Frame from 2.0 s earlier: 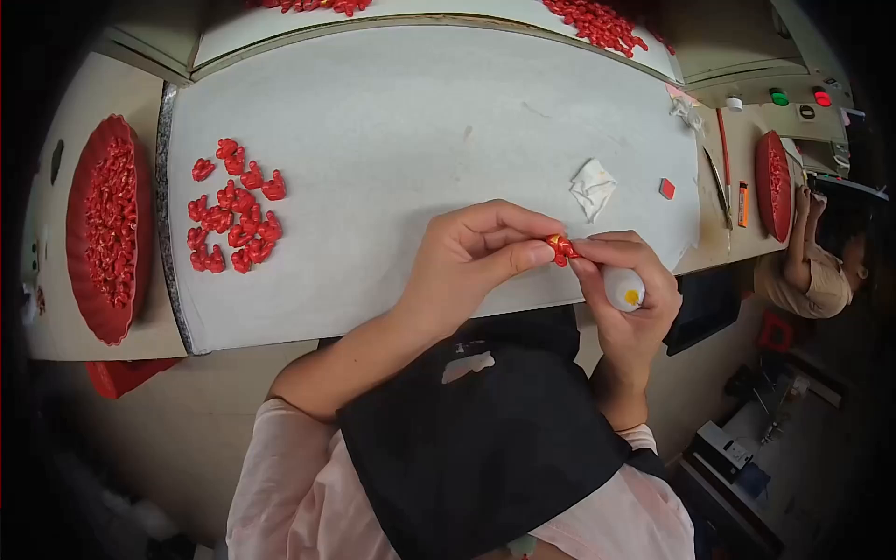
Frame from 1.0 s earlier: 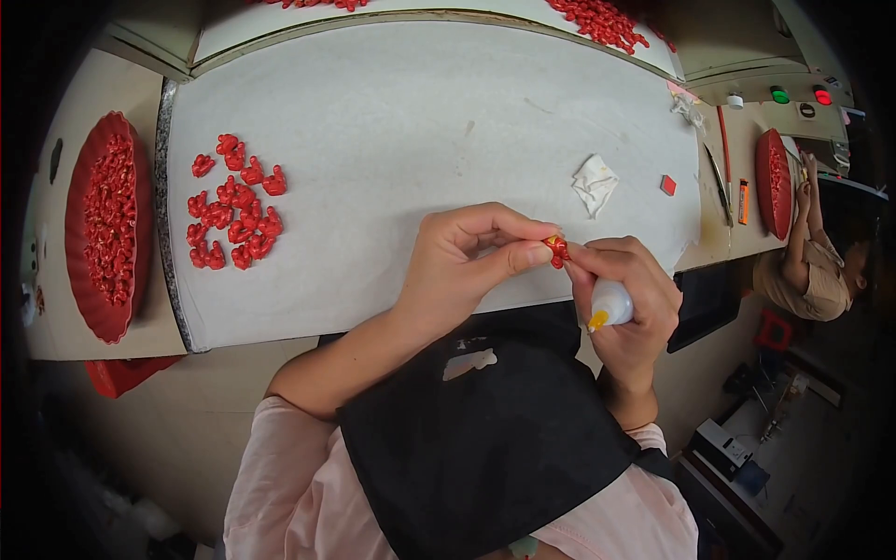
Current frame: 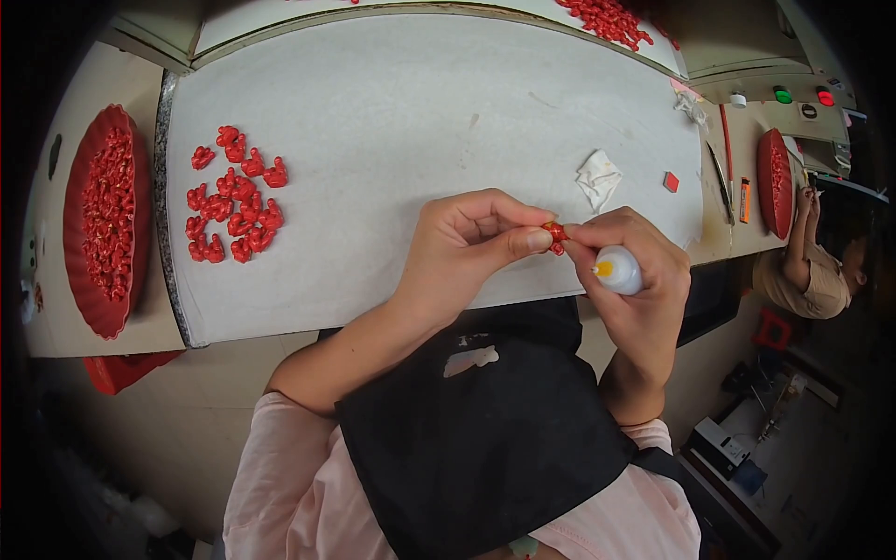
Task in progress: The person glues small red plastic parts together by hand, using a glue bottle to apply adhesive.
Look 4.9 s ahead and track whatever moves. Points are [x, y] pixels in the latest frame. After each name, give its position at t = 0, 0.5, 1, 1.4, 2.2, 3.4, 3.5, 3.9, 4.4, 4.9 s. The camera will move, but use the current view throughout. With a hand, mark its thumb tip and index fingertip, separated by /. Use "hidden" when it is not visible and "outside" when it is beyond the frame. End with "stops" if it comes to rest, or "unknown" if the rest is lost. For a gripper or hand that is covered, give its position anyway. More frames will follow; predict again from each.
glue bottle with yellow nozzle: [618, 275] [609, 307] [625, 292] [662, 271] [646, 261] [624, 221] [623, 222] [607, 256] [635, 239] [698, 292]
red plastic figure body: [554, 237] [556, 246] [564, 241] [559, 223] [360, 205] [299, 207] stops
red plastic figure body: hidden hidden hidden hidden hidden hidden hidden hidden [493, 93] [532, 214]
left hand: [541, 238]/[549, 223] [540, 246]/[549, 231] [550, 251]/[560, 229] [530, 220]/[563, 193] [351, 218]/[367, 162] [283, 214]/[294, 194] [290, 184]/[302, 160] outside [475, 83]/[490, 70] [509, 201]/[537, 183]

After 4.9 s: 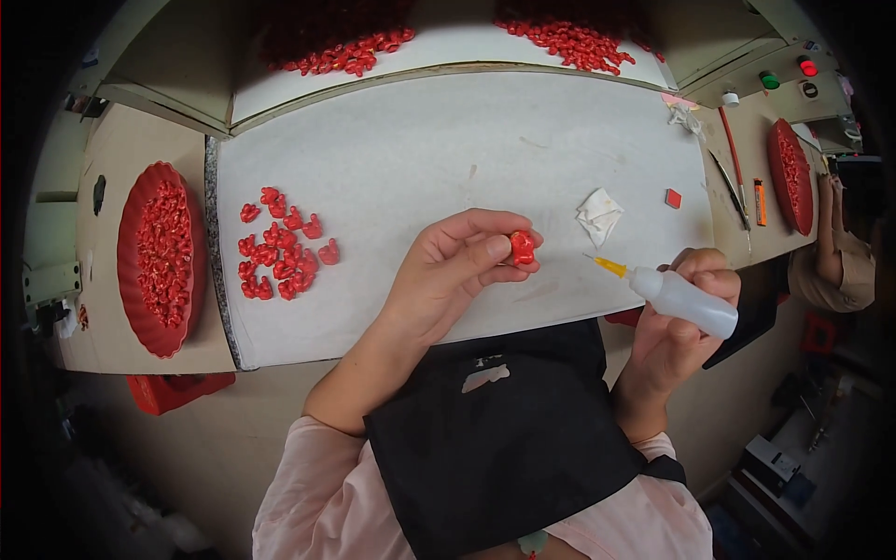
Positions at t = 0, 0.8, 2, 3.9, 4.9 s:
glue bottle with yellow nozzle: [682, 301] [653, 234] [631, 330] hidden [611, 326]
red plastic figure body: [521, 248] [521, 291] [536, 253] hidden [537, 258]
left hand: [499, 239]/[523, 221] [512, 300]/[536, 290] [517, 247]/[542, 230] unknown
right hand: [675, 327]/[701, 278] [679, 251]/[664, 217] [594, 381]/[651, 312] unknown

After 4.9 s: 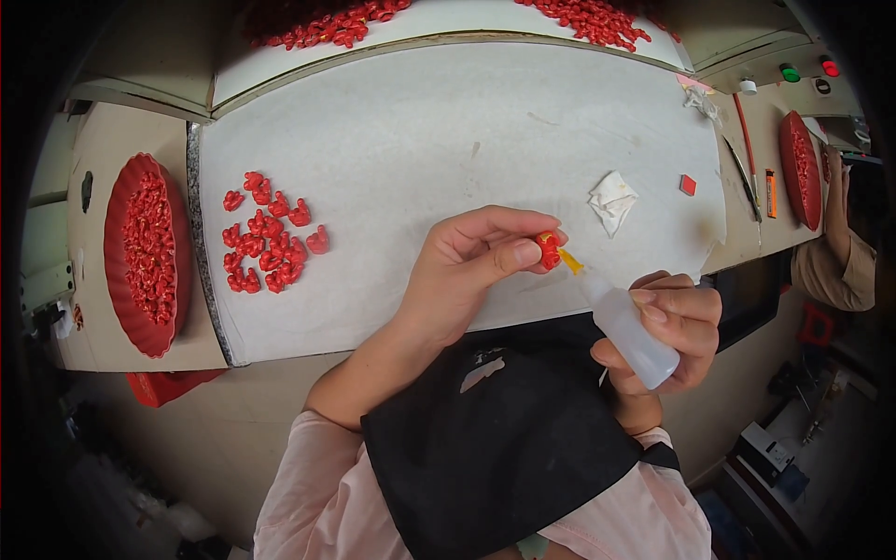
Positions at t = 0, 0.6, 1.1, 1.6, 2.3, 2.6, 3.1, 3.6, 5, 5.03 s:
glue bottle with yellow nozzle: [630, 332] [636, 82] outside [656, 126] [642, 245] [642, 244] [631, 273] [626, 292] [621, 310] [617, 312]
red plastic figure body: [547, 249] [533, 247] [530, 247] [530, 225] [534, 230] [539, 229] [550, 239] [554, 248] [555, 258] [555, 259]
small red plastic limb: hidden hidden hidden [586, 114] [582, 217] [578, 223] [565, 237] [564, 244] [564, 256] [563, 257]
small red plastic limb: hidden hidden hidden [577, 107] [573, 208] [585, 157] stops
left hand: [533, 250]/[550, 226] [513, 244]/[532, 221] [517, 247]/[536, 225] [509, 223]/[526, 199] [522, 236]/[531, 209] [526, 232]/[535, 207] [537, 244]/[544, 217] [541, 254]/[551, 225] [540, 266]/[551, 240] [539, 267]/[550, 241]
right hand: [583, 368]/[645, 312] [606, 100]/[626, 66] [517, 4]/outside [600, 119]/[599, 106] [588, 229]/[595, 214] [586, 236]/[593, 221] [573, 250]/[582, 233] [575, 260]/[583, 240] [579, 273]/[581, 250] [578, 273]/[580, 250]

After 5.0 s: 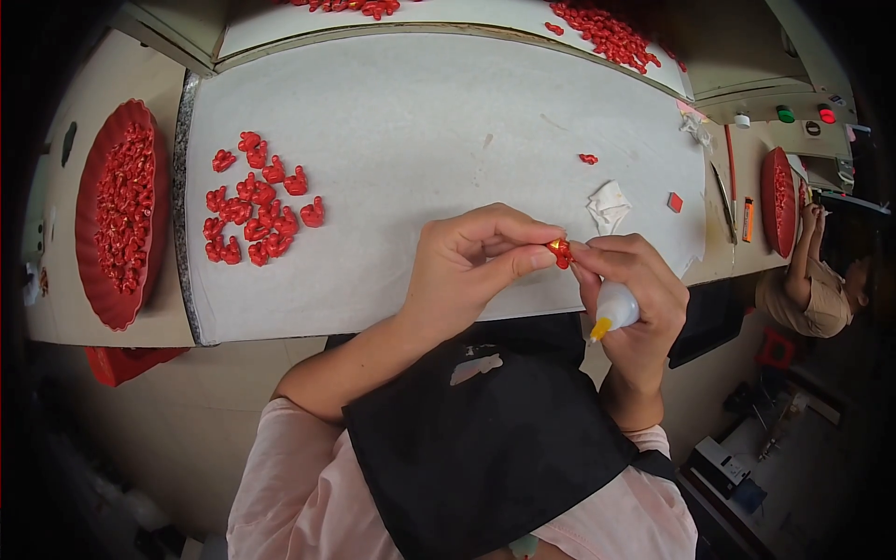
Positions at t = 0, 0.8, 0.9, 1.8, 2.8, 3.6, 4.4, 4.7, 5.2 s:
glue bottle with yellow nozzle: [615, 307] [565, 308] [565, 308] [564, 297] [556, 286] [552, 292] [629, 273] [617, 268] [612, 231]
red plastic figure body: [559, 252] [530, 251] [530, 254] [535, 244] [524, 244] [522, 256] [522, 214] stops
small red plastic limb: [567, 251] [535, 262] [533, 265] [540, 256] hidden hidden hidden hidden hidden
left hand: [543, 259]/[556, 235] [515, 262]/[525, 246] [512, 261]/[522, 245] unknown
right hand: [577, 268]/[585, 245] [560, 287]/[560, 255] [558, 288]/[559, 260] [561, 282]/[560, 249] [556, 278]/[553, 256] [551, 285]/[548, 265] [581, 249]/[595, 217] [572, 247]/[584, 220] [601, 228]/[605, 210]

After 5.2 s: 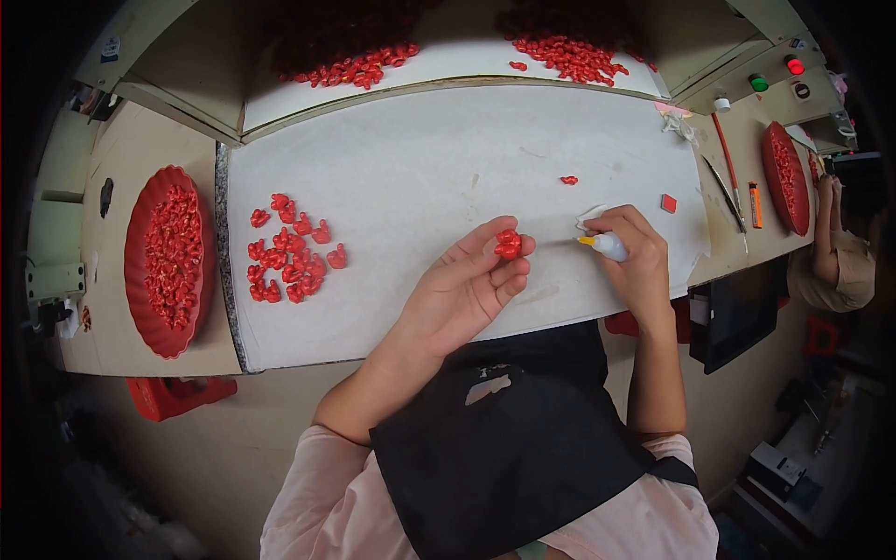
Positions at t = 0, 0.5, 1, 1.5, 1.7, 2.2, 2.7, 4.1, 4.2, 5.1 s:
glue bottle with yellow nozzle: [609, 245] [597, 335] [679, 320] [663, 263] [663, 269] [645, 241] [631, 228] [676, 251] [686, 259] [673, 281]
crumpled white tissue: [592, 220] [562, 259] [610, 271] [613, 231] [588, 223] [588, 223] [576, 220] [625, 210] stops
red plastic figure body: [508, 245] [540, 267] [551, 278] [545, 270] [550, 270] [547, 267] [538, 257] [523, 261] [515, 263] [328, 235]
left hand: [487, 246]/[512, 218] [520, 258]/[546, 244] [527, 277]/[556, 256] [521, 271]/[547, 244] [522, 269]/[546, 244] [526, 264]/[539, 243] [521, 256]/[539, 234] [499, 251]/[529, 232] [486, 256]/[511, 234] [520, 253]/[527, 235]
right hand: [600, 244]/[598, 226] [568, 297]/[575, 279] [630, 282]/[639, 276] [637, 239]/[643, 231] [630, 246]/[640, 233] [620, 226]/[624, 211] [602, 223]/[608, 212] [648, 234]/[658, 216] [658, 238]/[666, 222] [645, 261]/[651, 250]

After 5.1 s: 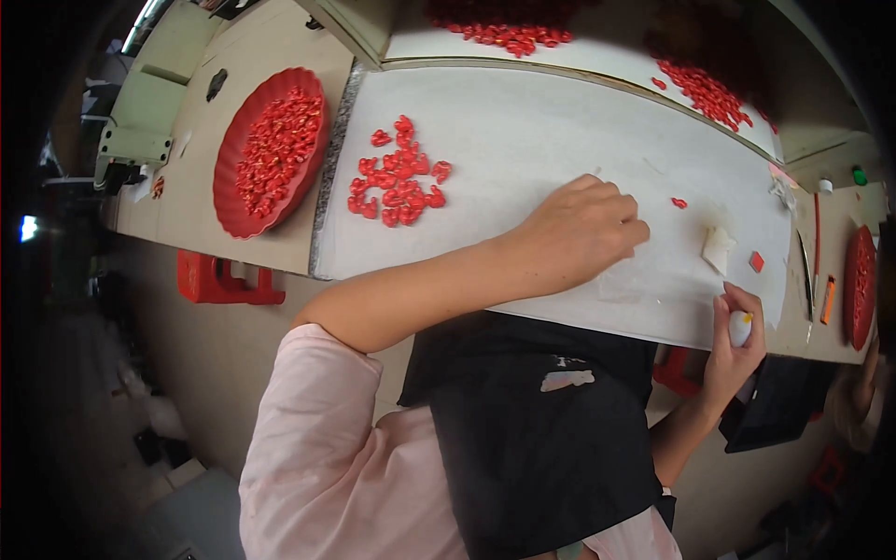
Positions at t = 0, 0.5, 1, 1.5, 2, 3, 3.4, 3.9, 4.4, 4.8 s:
glue bottle with yellow nozzle: [739, 328] [723, 306] [652, 285] [652, 275] [682, 301] [696, 321] [708, 303] [722, 292] [736, 306] [746, 319]
red plastic figure body: [441, 171] [435, 170] [579, 233] [586, 228] hidden hidden hidden hidden hidden hidden
red plastic figure body: hidden hidden hidden hidden hidden [585, 15] [598, 192] [627, 236] [627, 251] [628, 252]
left hand: [614, 248]/[626, 233] [427, 174]/[443, 156] [567, 249]/[573, 220] [560, 235]/[572, 222] [434, 184]/[433, 173] [587, 25]/[600, 19] [598, 203]/[617, 182] [620, 242]/[639, 218] [616, 255]/[634, 234] [617, 252]/[639, 232]
right hand: [721, 299]/[729, 290] [701, 283]/[710, 273] [610, 267]/[624, 247] [611, 257]/[621, 239] [654, 283]/[663, 267] [667, 303]/[681, 285] [693, 313]/[719, 280] [718, 303]/[732, 262] [733, 324]/[756, 294] [749, 340]/[766, 301]

